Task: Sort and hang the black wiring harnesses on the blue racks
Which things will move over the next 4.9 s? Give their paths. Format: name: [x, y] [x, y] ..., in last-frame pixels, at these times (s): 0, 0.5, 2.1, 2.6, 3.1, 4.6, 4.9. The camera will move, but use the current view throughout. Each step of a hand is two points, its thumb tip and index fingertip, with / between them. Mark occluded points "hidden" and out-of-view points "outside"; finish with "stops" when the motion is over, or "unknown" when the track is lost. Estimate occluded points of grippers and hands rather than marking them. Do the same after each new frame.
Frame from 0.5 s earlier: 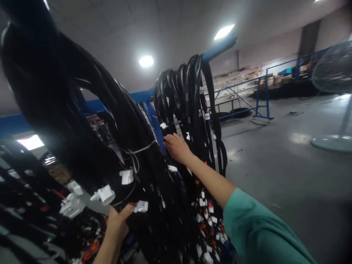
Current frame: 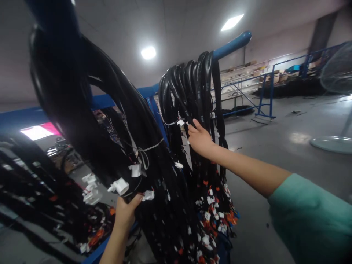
right hand: [190, 139]/[182, 142] [184, 110]/[183, 116] [167, 132]/[178, 126] [169, 136]/[170, 132] [172, 137]/[170, 133] stops

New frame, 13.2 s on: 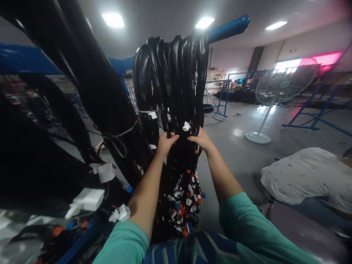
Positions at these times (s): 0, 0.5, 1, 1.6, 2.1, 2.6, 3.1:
left hand: [179, 136]/[175, 136] [172, 134]/[173, 132] [182, 136]/[182, 133] [178, 138]/[178, 136] stops
right hand: [188, 138]/[188, 127] [198, 138]/[194, 126] [194, 139]/[192, 129] [195, 138]/[191, 129] [195, 140]/[191, 134] [196, 139]/[200, 130] [198, 139]/[199, 137]

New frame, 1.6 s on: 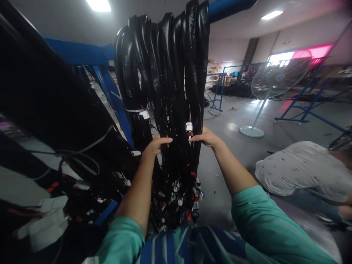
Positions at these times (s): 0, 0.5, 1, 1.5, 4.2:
right hand: [191, 141]/[186, 130] [191, 143]/[187, 135] [192, 141]/[196, 130] [195, 141]/[196, 138] unknown

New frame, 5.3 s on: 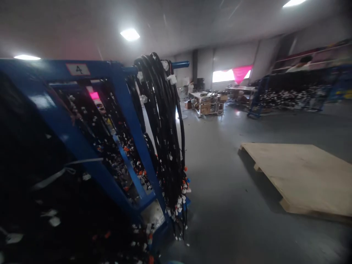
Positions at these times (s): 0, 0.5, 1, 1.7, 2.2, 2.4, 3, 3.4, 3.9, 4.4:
black wiring harness bunch with white connectors: [167, 139] [167, 139] [159, 130] [160, 126] [168, 126] [167, 128] [166, 130] [168, 132] [161, 132] [159, 134]

